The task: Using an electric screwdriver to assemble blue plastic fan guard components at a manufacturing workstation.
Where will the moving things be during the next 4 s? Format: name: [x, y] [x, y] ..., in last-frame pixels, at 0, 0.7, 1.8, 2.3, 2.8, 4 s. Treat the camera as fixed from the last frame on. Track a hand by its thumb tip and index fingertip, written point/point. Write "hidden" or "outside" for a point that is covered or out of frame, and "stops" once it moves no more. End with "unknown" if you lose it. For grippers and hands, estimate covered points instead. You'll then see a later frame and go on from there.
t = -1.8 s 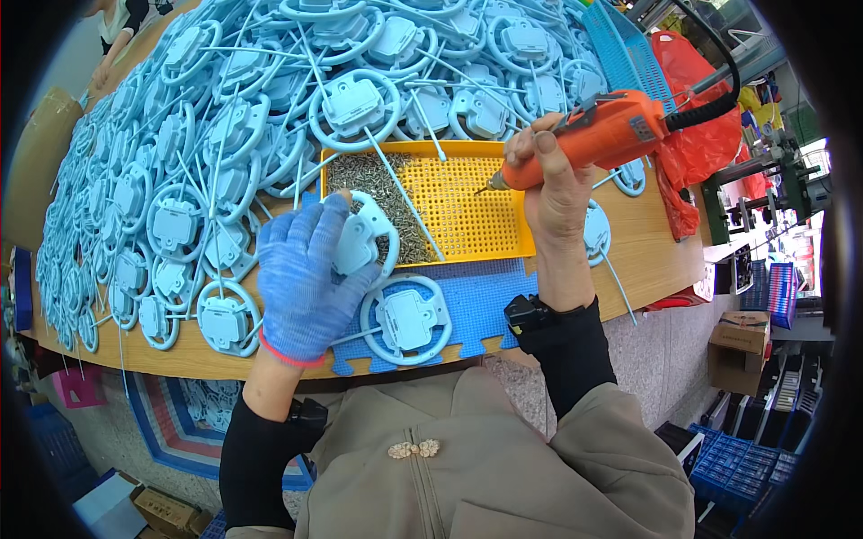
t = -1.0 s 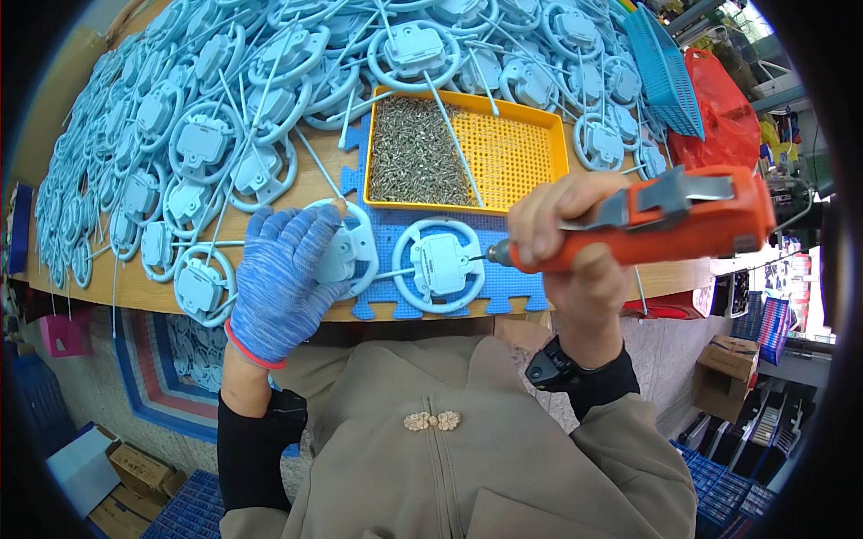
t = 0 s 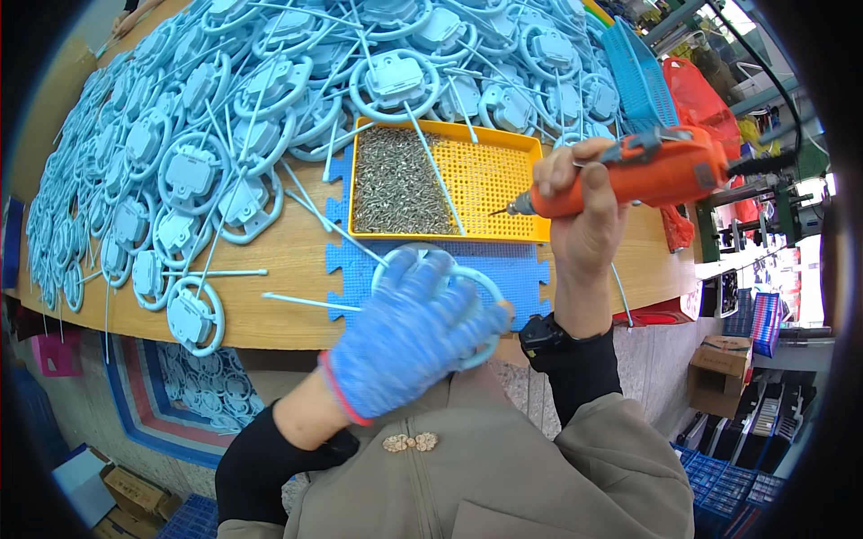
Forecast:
orange electric screwdriver: [631, 172] [607, 164] [638, 258] [643, 276] [675, 266] [616, 165]
blue plastic ring with rod: [456, 317] [471, 293] [473, 290] [470, 298] [472, 328] hidden
blue plastic ring with rod: [413, 283] [385, 284] [385, 284] [383, 278] [389, 291] hidden
left hand: [466, 340]/[499, 298] [488, 323]/[496, 267] [498, 313]/[492, 244] [489, 315]/[486, 241] [489, 343]/[500, 279] [220, 340]/[178, 298]
right hand: [592, 172]/[583, 152] [559, 165]/[553, 154] [594, 277]/[577, 246] [601, 271]/[593, 258] [664, 253]/[644, 230] [586, 151]/[579, 140]

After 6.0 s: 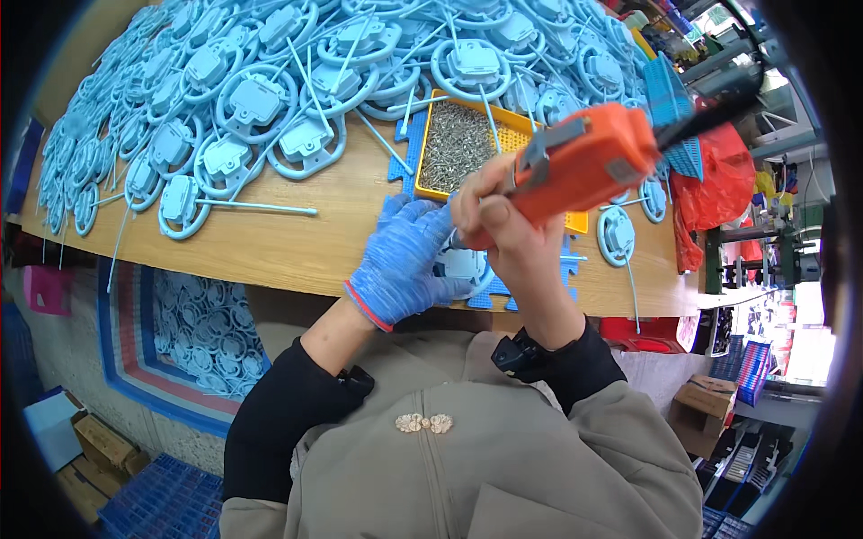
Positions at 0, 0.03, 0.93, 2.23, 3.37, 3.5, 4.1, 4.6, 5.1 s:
orange electric screwdriver: [564, 172] [567, 167] [645, 172] [603, 195] [639, 172] [652, 179] [644, 178] [648, 177] [616, 182]
blue plastic ring with rod: [454, 264] [458, 264] hidden [336, 234] hidden hidden hidden hidden hidden
blue plastic ring with rod: [471, 65] [471, 65] [469, 73] [452, 265] hidden hidden hidden hidden hidden
blue plastic ring with rod: [179, 205] [179, 205] [179, 205] [179, 205] [173, 212] [190, 220] [456, 258] [471, 252] [478, 258]
left hand: [467, 276]/[464, 207] [463, 278]/[462, 208] [476, 100]/[483, 38] [465, 290]/[464, 211] [200, 227]/[171, 175] [200, 236]/[174, 182] [455, 299]/[492, 243] [464, 286]/[466, 210] [485, 275]/[471, 198]
right hand: [478, 208]/[482, 185] [491, 202]/[491, 182] [613, 167]/[602, 157] [529, 211]/[529, 187] [629, 158]/[618, 146] [628, 164]/[623, 156] [611, 170]/[602, 161] [619, 170]/[609, 161] [569, 196]/[547, 178]

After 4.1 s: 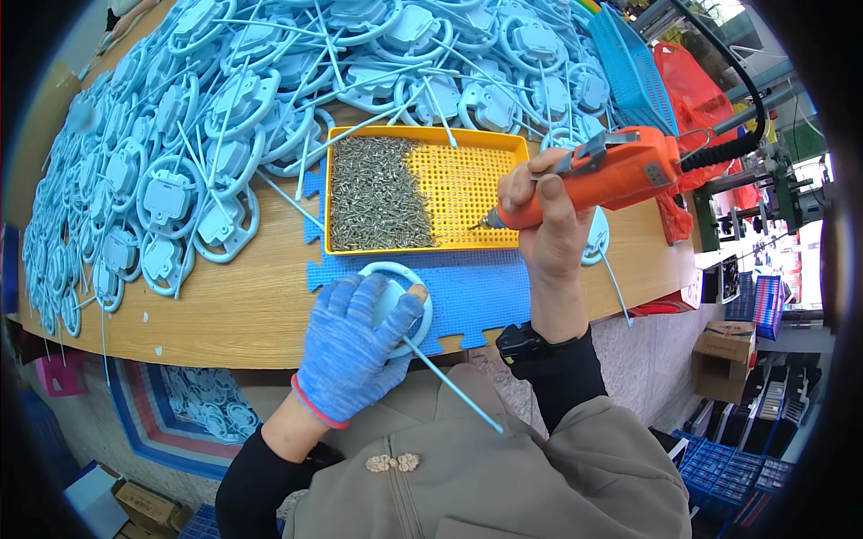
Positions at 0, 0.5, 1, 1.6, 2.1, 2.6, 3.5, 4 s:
orange electric screwdriver: [593, 178] [598, 178] [523, 231] [514, 250] [537, 266] [551, 282] [503, 245] [481, 247]
blue plastic ring with rod: [388, 310] [402, 303] stops
left hand: [400, 348]/[420, 291] [408, 333]/[379, 264] [424, 320]/[384, 247] [414, 313]/[396, 266] [410, 313]/[405, 297] [405, 314]/[405, 293] [424, 317]/[387, 248] [422, 315]/[384, 248]
right hand: [545, 180]/[535, 165] [553, 181]/[542, 165] [446, 275]/[435, 234] [516, 296]/[470, 221] [561, 314]/[483, 238] [585, 343]/[500, 241] [430, 295]/[427, 232] [402, 301]/[408, 237]

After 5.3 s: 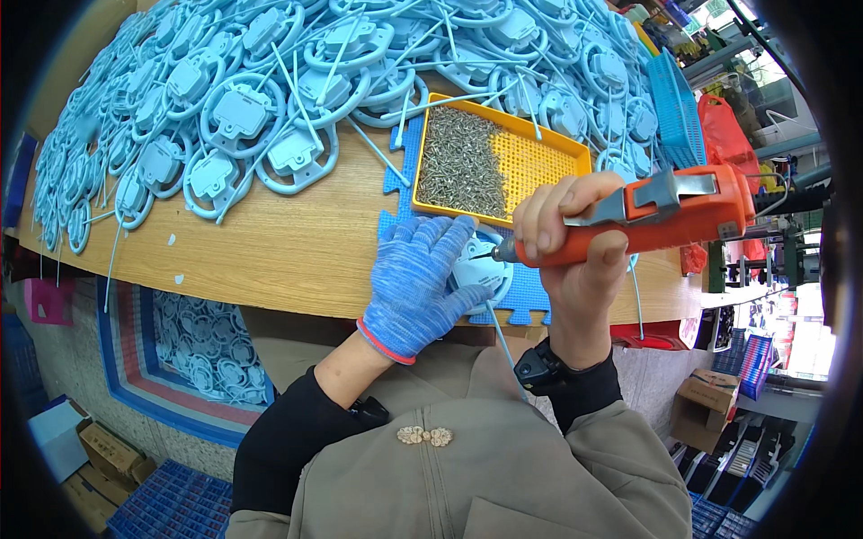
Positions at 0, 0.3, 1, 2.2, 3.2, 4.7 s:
orange electric screwdriver: [631, 218] [626, 205] [613, 201] [679, 207] [658, 191] [671, 272]
blue plastic ring with rod: [241, 113] [241, 113] [241, 113] [209, 122] [461, 279] [495, 272]
left hand: [485, 283]/[468, 226] [487, 284]/[469, 228] [488, 285]/[470, 231] [264, 135]/[243, 75] [436, 329]/[440, 256] [506, 296]/[508, 276]
right hand: [617, 256]/[572, 198] [591, 235]/[563, 182] [522, 232]/[531, 210] [678, 212]/[644, 180] [634, 193]/[617, 173] [692, 318]/[629, 245]

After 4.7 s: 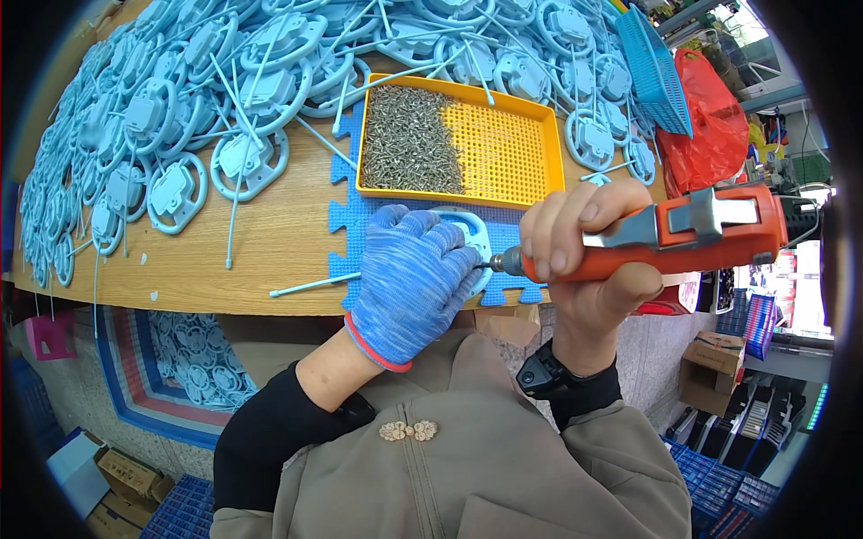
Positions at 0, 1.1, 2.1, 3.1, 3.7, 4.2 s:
orange electric screwdriver: [647, 239] [632, 209] [623, 141] [603, 208] [547, 212] [639, 143]
blue plastic ring with rod: [448, 255] [359, 297] hidden hidden hidden hidden
blue plastic ring with rod: hidden hidden [314, 238] [393, 251] [390, 252] [456, 351]
blue plastic ring with rod: [248, 159] [248, 159] [248, 159] [291, 165] [280, 162] [370, 253]
left hand: [471, 278]/[470, 257] [424, 305]/[416, 243] [322, 266]/[259, 181] [369, 277]/[381, 242] [329, 249]/[350, 214] [405, 369]/[429, 353]
right hand: [679, 295]/[591, 209] [669, 243]/[595, 189] [606, 154]/[577, 123] [606, 297]/[533, 179] [434, 291]/[430, 215] [636, 147]/[592, 122]

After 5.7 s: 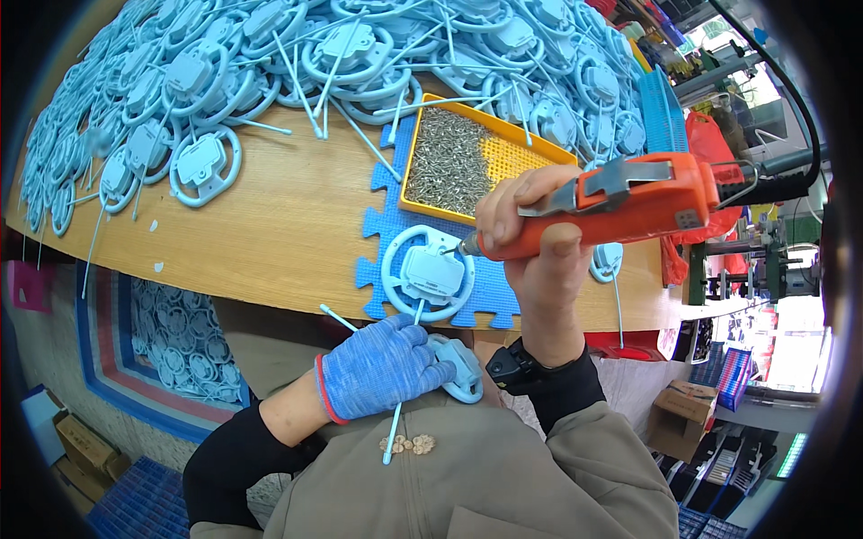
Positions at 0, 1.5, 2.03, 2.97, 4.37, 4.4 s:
orange electric screwdriver: [600, 206] [648, 236] [650, 228] [649, 204] [643, 243] [640, 242]
blue plastic ring with rod: hidden [211, 62] [347, 183] stops
blue plastic ring with rod: hidden hidden hidden [129, 134] [478, 274] [478, 274]
left hand: [423, 375]/[443, 367] [196, 98]/[177, 68] [271, 163]/[247, 112] [130, 171]/[119, 137] [372, 280]/[357, 242] [368, 276]/[358, 242]
right hand: [555, 246]/[529, 190] [648, 254]/[609, 216] [659, 244]/[623, 201] [639, 203]/[612, 179] [641, 277]/[579, 220] [628, 277]/[569, 222]

